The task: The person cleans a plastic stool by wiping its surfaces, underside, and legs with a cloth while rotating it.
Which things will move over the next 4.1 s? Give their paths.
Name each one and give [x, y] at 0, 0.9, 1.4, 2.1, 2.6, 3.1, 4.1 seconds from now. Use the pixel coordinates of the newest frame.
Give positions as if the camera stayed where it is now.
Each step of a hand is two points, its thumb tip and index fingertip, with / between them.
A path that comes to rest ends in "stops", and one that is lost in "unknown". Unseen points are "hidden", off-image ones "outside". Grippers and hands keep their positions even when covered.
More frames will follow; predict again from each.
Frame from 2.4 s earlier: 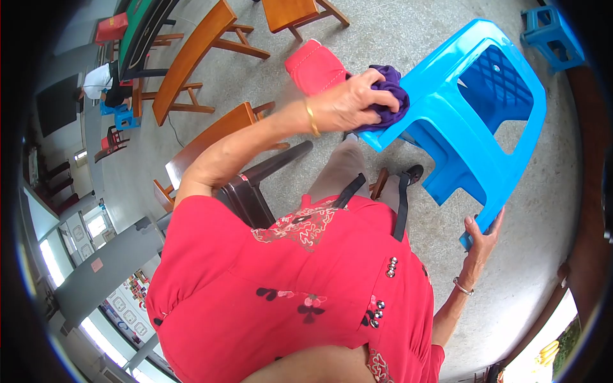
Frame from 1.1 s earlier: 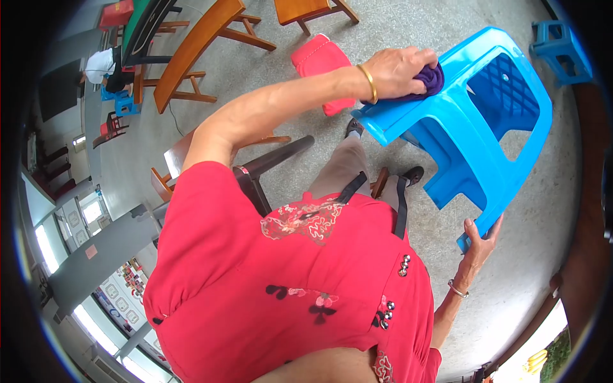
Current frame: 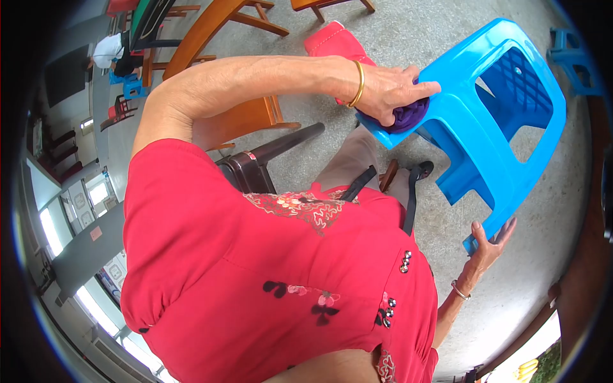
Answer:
purple cloth: [407, 111] [364, 89] [380, 107] [404, 75] [380, 61] [372, 60] [392, 74]
left hand: [389, 113]/[439, 87] [363, 96]/[376, 83] [375, 116]/[383, 98] [414, 74]/[409, 63] [410, 73]/[417, 65] [388, 77]/[398, 74] [397, 91]/[403, 67]

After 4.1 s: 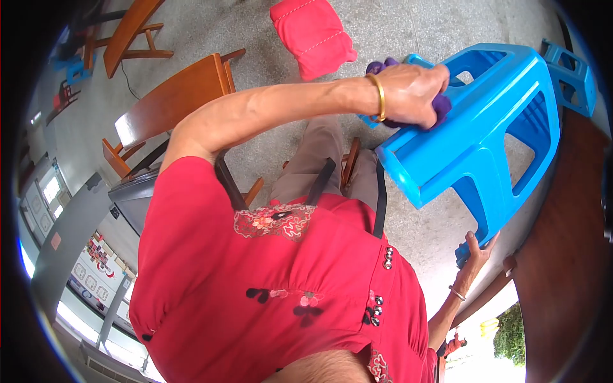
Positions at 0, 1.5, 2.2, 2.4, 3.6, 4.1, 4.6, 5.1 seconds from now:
blue plastic stool: [476, 136] [478, 138] [511, 165] [507, 168] [526, 196] [517, 204] [533, 198] [514, 150]
purple cloth: [421, 96] [441, 82] [509, 165] [515, 188] [524, 208] [547, 174] [533, 255] [499, 297]
left hand: [426, 121]/[434, 89] [471, 81]/[457, 41] [511, 214]/[518, 214] [510, 229]/[513, 228] [508, 226]/[512, 232] [550, 168]/[551, 167] [532, 251]/[540, 253] [490, 303]/[497, 293]
right hand: [470, 233]/[497, 227] [473, 234]/[498, 226] [470, 245]/[499, 231] [470, 250]/[496, 233] [474, 254]/[499, 239] [470, 250]/[497, 240] [477, 259]/[501, 247] [451, 236]/[464, 233]

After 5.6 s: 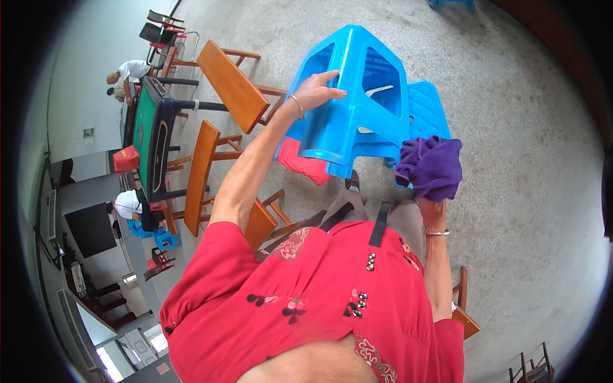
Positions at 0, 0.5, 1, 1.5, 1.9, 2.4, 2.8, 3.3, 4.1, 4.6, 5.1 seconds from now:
blue plastic stool: [350, 101] [348, 101] [393, 100] [397, 98] [400, 98] [386, 96] [395, 102] [396, 105] [403, 109] [406, 106] [428, 117]
purple cloth: [430, 168] [446, 164] [474, 172] [467, 137] [453, 67] [465, 173] [470, 140] [467, 162] [469, 155] [488, 185] [480, 173]
left hand: [350, 96]/[335, 70] [388, 104]/[366, 94] [439, 104]/[426, 104] [434, 113]/[423, 112] [440, 113]/[424, 112] [432, 105]/[415, 109] [431, 111]/[421, 113] [435, 107]/[420, 109] [444, 112]/[428, 115] [436, 110]/[431, 108] [431, 112]/[434, 108]
right hand: [416, 183]/[423, 168] [460, 166]/[455, 158] [462, 182]/[473, 169] [457, 147]/[464, 127] [448, 77]/[455, 77] [460, 184]/[465, 172] [461, 142]/[464, 144] [458, 184]/[470, 193] [454, 166]/[460, 165] [489, 195]/[484, 189] [471, 175]/[471, 174]

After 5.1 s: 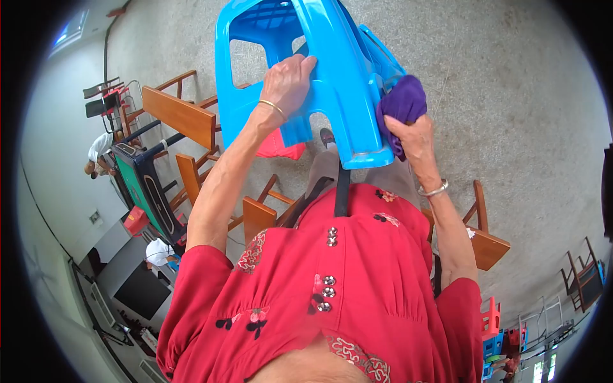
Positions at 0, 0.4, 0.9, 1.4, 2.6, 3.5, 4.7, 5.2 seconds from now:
blue plastic stool: [308, 75] [311, 68] [311, 66] [320, 68] [305, 64] [274, 83] [266, 92] [272, 85]
purple cloth: [402, 105] [392, 73] [396, 82] [396, 68] [388, 87] [354, 99] [325, 40] [412, 140]
left hand: [307, 68]/[311, 61] [305, 68]/[309, 61] [310, 67]/[311, 62] [305, 67]/[313, 58] [317, 63]/[314, 63] [308, 67]/[309, 63] [303, 61]/[297, 69] [283, 56]/[288, 49]
right hand: [387, 116]/[392, 111] [387, 95]/[395, 103] [382, 79]/[389, 88] [398, 78]/[406, 79] [369, 116]/[377, 99] [349, 127]/[362, 121] [317, 39]/[334, 33] [425, 124]/[423, 109]

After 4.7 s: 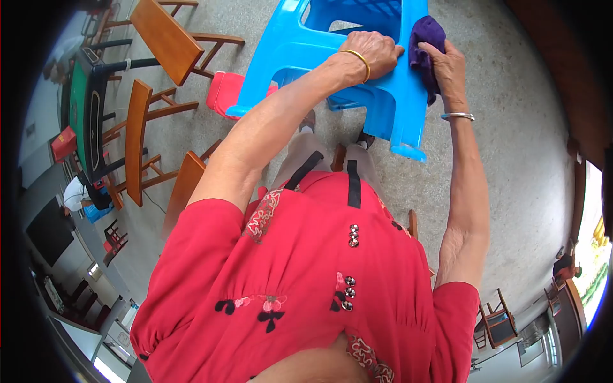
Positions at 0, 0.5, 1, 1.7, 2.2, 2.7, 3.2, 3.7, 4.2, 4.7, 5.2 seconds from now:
blue plastic stool: [340, 50] [354, 48] [358, 47] [351, 47] [348, 50] [347, 50] [349, 52] [353, 50] [347, 49] [351, 43] [357, 42]
purple cloth: [426, 50] [461, 154] [450, 108] [472, 125] [432, 123] [459, 137] [446, 136] [482, 150] [433, 117] [440, 123] [476, 124]
left hand: [400, 51]/[381, 51] [388, 35]/[388, 32] [399, 41]/[396, 41] [392, 37]/[389, 39] [393, 39]/[388, 42] [395, 38]/[386, 44] [396, 39]/[388, 42] [396, 40]/[390, 40] [392, 42]/[388, 41] [393, 43]/[389, 41] [394, 41]/[392, 38]
right hand: [424, 46]/[434, 51] [480, 149]/[473, 139] [437, 119]/[447, 114] [481, 107]/[476, 104] [439, 140]/[439, 126] [456, 140]/[455, 117] [447, 131]/[451, 128] [487, 140]/[488, 135] [436, 143]/[432, 111] [441, 143]/[440, 123] [480, 119]/[475, 108]

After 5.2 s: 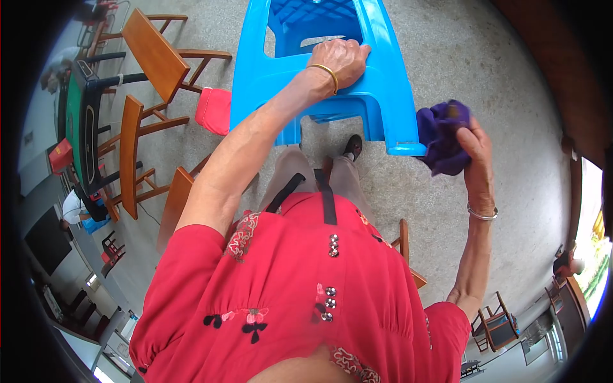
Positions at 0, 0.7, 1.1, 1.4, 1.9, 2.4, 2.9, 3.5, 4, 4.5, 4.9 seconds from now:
blue plastic stool: [321, 59] [316, 60] [317, 58] [322, 60] [351, 64] [369, 77] [370, 71] [371, 80] [365, 78] [364, 86] [361, 86]
purple cloth: [443, 137] [384, 31] [394, 76] [403, 128] [415, 73] [437, 150] [432, 137] [422, 153] [417, 149] [422, 162] [424, 148]
left hand: [358, 54]/[357, 51] [357, 56]/[352, 57] [355, 54]/[352, 54] [357, 59]/[357, 56] [354, 58]/[358, 52] [358, 58]/[369, 51] [355, 59]/[363, 54] [357, 60]/[369, 55] [348, 62]/[357, 56] [356, 66]/[366, 59] [360, 66]/[370, 58]
right hand: [447, 132]/[443, 120] [380, 24]/[394, 24] [385, 71]/[402, 66] [398, 127]/[412, 123] [420, 60]/[416, 61] [448, 142]/[442, 136] [422, 155]/[432, 130] [414, 164]/[421, 140] [410, 157]/[417, 134] [412, 171]/[416, 160] [408, 163]/[412, 144]

